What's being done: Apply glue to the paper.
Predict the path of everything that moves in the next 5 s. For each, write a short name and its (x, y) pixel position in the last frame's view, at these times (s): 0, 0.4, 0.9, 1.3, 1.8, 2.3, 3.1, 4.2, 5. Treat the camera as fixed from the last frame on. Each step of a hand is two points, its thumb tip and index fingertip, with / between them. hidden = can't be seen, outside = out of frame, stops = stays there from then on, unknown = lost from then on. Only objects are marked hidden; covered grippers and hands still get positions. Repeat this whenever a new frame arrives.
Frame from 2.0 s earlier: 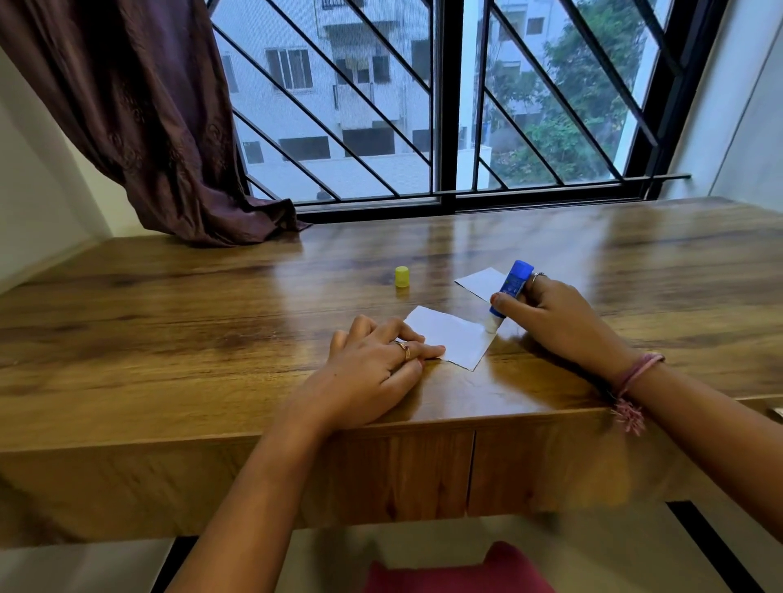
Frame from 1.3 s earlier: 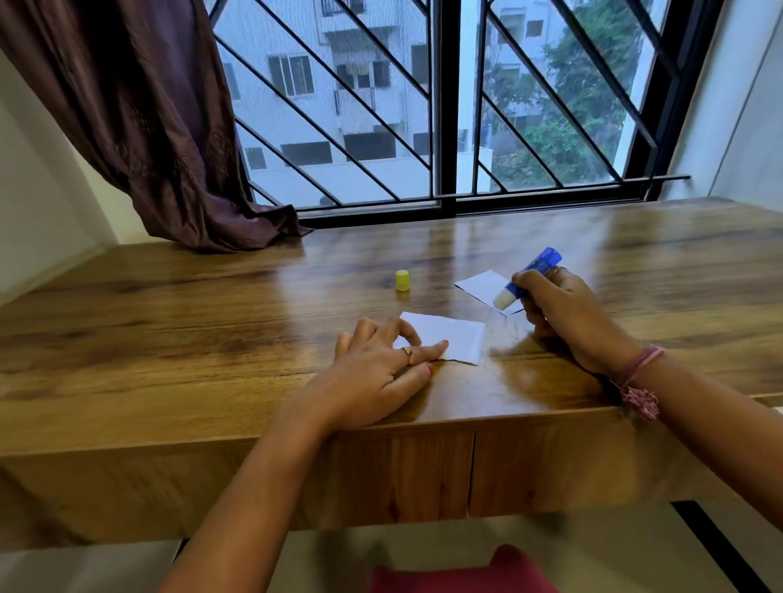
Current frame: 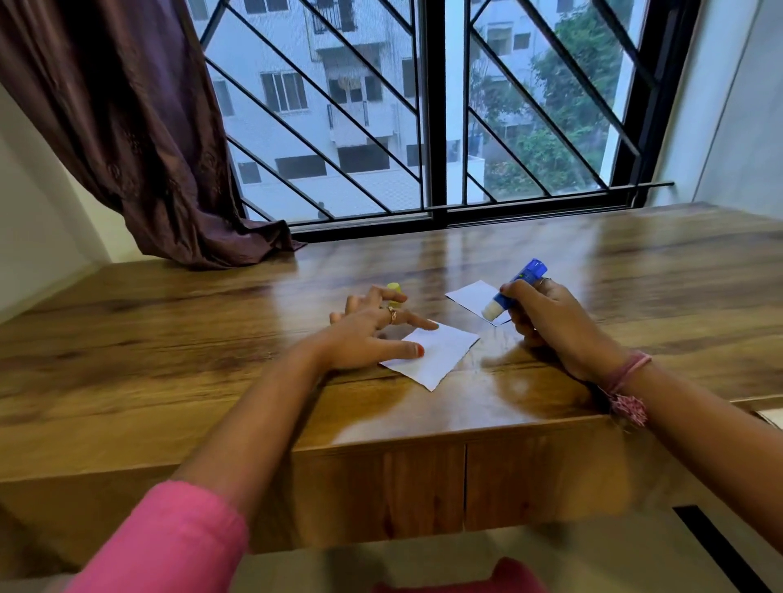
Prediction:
blue glue stick: (515, 289) (508, 296) (494, 299) (488, 304) (493, 302) (485, 308) (479, 314) (468, 324) (463, 333)
right hand: (503, 285)/(506, 300) (495, 296)/(493, 304) (481, 300)/(481, 311) (475, 306)/(478, 318) (481, 303)/(482, 314) (475, 306)/(481, 317) (465, 315)/(474, 330) (455, 334)/(490, 345) (450, 342)/(480, 352)

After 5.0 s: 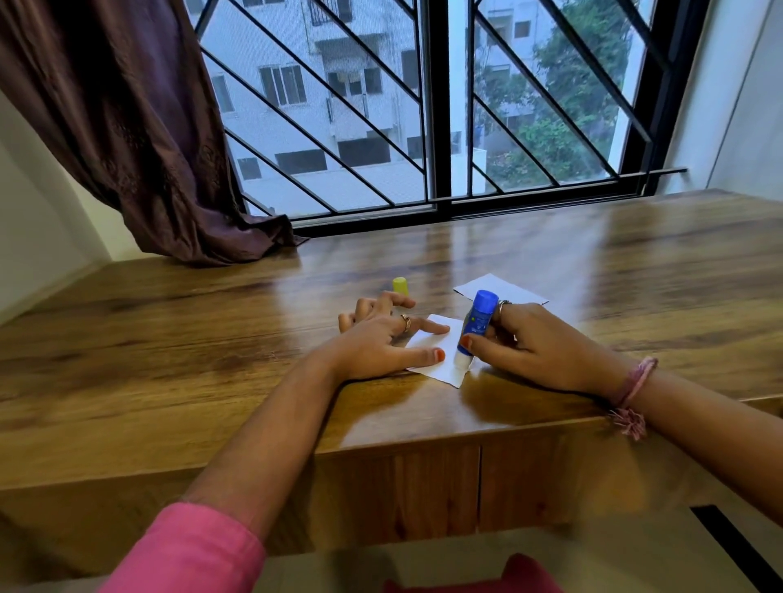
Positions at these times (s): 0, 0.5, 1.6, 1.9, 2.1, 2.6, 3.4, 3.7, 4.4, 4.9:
blue glue stick: (475, 329) (475, 328) (472, 340) (473, 337) (471, 339) (474, 327) (480, 318) (480, 319) (488, 305) (494, 300)
right hand: (462, 338)/(493, 348) (463, 337)/(493, 348) (460, 347)/(468, 353) (462, 342)/(475, 348) (458, 345)/(475, 351) (463, 336)/(486, 348) (467, 328)/(495, 342) (468, 327)/(498, 342) (475, 314)/(499, 330) (479, 305)/(501, 323)

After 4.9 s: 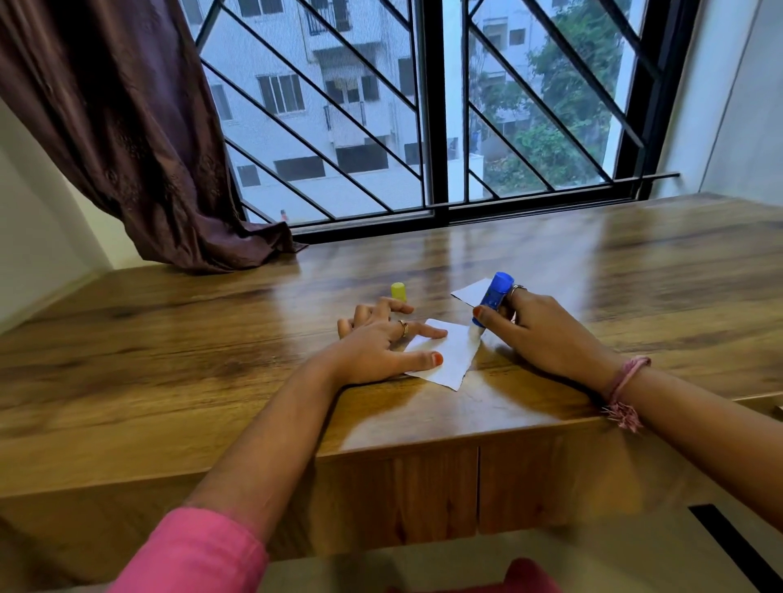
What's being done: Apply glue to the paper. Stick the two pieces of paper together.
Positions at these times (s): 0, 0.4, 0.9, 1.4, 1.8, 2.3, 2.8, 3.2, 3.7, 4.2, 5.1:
blue glue stick: (491, 304) (492, 303) (495, 303) (498, 300) (497, 302) (510, 288) (494, 288) (435, 265) (389, 272) (377, 288) (378, 285)
left hand: (443, 359)/(451, 333) (442, 358)/(449, 333) (444, 359)/(452, 336) (443, 358)/(451, 334) (442, 359)/(451, 335) (442, 357)/(449, 332) (430, 331)/(438, 321) (346, 291)/(350, 291) (340, 288)/(342, 291) (346, 292)/(347, 295) (357, 299)/(356, 301)
right hand: (476, 309)/(498, 327) (479, 306)/(498, 323) (482, 306)/(495, 320) (484, 305)/(496, 318) (482, 305)/(497, 318) (493, 295)/(496, 287) (486, 298)/(486, 282) (434, 272)/(431, 262) (393, 284)/(392, 271) (383, 300)/(377, 283) (510, 278)/(499, 263)

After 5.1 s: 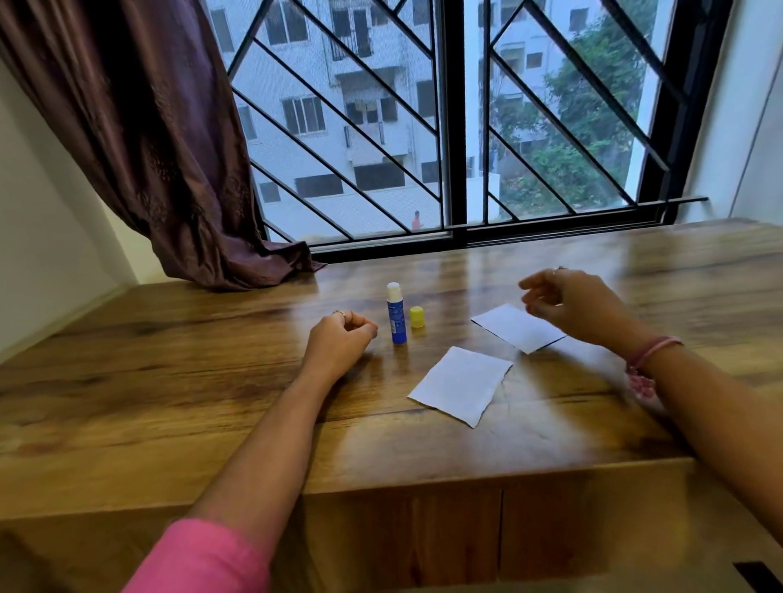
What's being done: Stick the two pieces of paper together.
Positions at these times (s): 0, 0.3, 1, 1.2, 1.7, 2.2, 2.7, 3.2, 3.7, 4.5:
white paper piece: (461, 384) (461, 384) (461, 384) (462, 383) (482, 379) (501, 379) (511, 382) (507, 391) stops
white paper piece: (519, 326) (519, 326) (541, 338) (542, 337) (557, 336) (565, 337) (585, 322) (568, 331) (521, 359) (499, 376)
left hand: (375, 322)/(374, 324) (377, 325)/(376, 329) (403, 359)/(440, 358) (419, 371)/(458, 368) (451, 377)/(486, 376) (481, 363)/(501, 352) (486, 383)/(512, 376) (430, 334)/(445, 319) (430, 364)/(432, 358) (428, 368)/(434, 366)
right hand: (532, 306)/(521, 290) (531, 312)/(552, 303) (517, 337)/(535, 306) (516, 338)/(533, 307) (520, 340)/(531, 313) (524, 330)/(531, 310) (542, 298)/(538, 287) (525, 304)/(520, 294) (498, 329)/(488, 323) (492, 347)/(483, 335)

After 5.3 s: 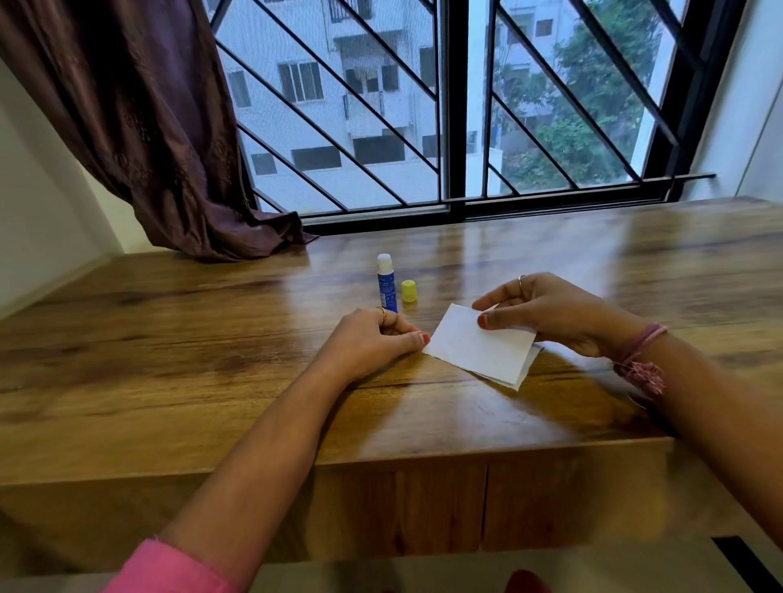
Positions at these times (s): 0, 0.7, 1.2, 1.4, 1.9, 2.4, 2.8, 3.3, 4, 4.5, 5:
left hand: (430, 334)/(419, 340) (435, 341)/(422, 338) (435, 342)/(421, 340) (435, 342)/(422, 340) (434, 342)/(421, 340) (435, 341)/(422, 340) (435, 342)/(424, 345) (464, 367)/(483, 363) (485, 398)/(506, 379) stops
right hand: (484, 323)/(475, 313) (481, 320)/(476, 310) (488, 319)/(487, 307) (489, 321)/(490, 309) (489, 323)/(491, 314) (488, 324)/(491, 315) (490, 336)/(494, 318) (489, 335)/(494, 319) (489, 337)/(493, 321) (490, 335)/(493, 319) (572, 342)/(549, 341)

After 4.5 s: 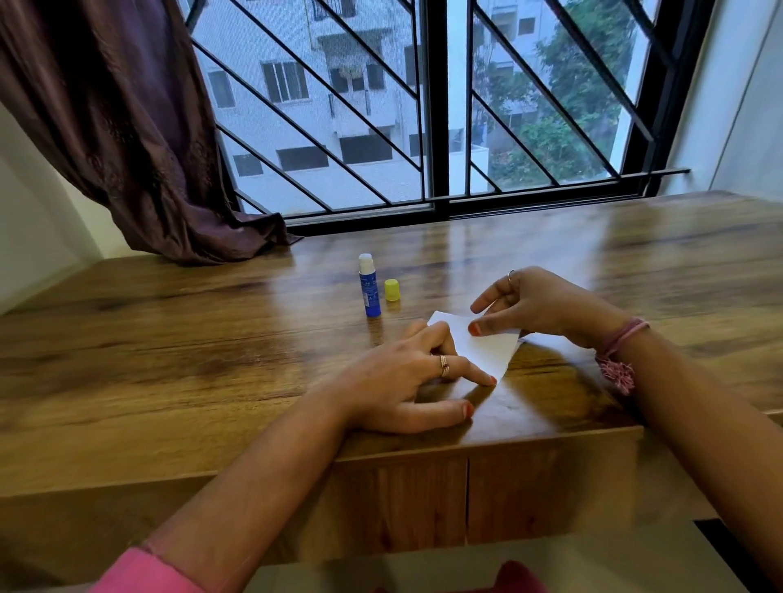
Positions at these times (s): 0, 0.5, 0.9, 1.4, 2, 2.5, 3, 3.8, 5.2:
white paper piece: (470, 346) (471, 348) (472, 347) (471, 347) (480, 347) (482, 340) (488, 349) (489, 349) (477, 355)
left hand: (470, 401)/(493, 376) (467, 397)/(490, 376) (469, 397)/(492, 375) (470, 396)/(494, 377) (437, 353)/(447, 343) (448, 367)/(462, 335) (462, 396)/(486, 368) (461, 394)/(480, 375) (447, 361)/(465, 333)
right hand: (471, 332)/(474, 316) (548, 337)/(526, 336) (528, 375)/(481, 372) (537, 341)/(499, 332) (516, 374)/(483, 373) (529, 368)/(494, 370) (543, 347)/(512, 354) (538, 355)/(492, 365) (536, 369)/(494, 359)

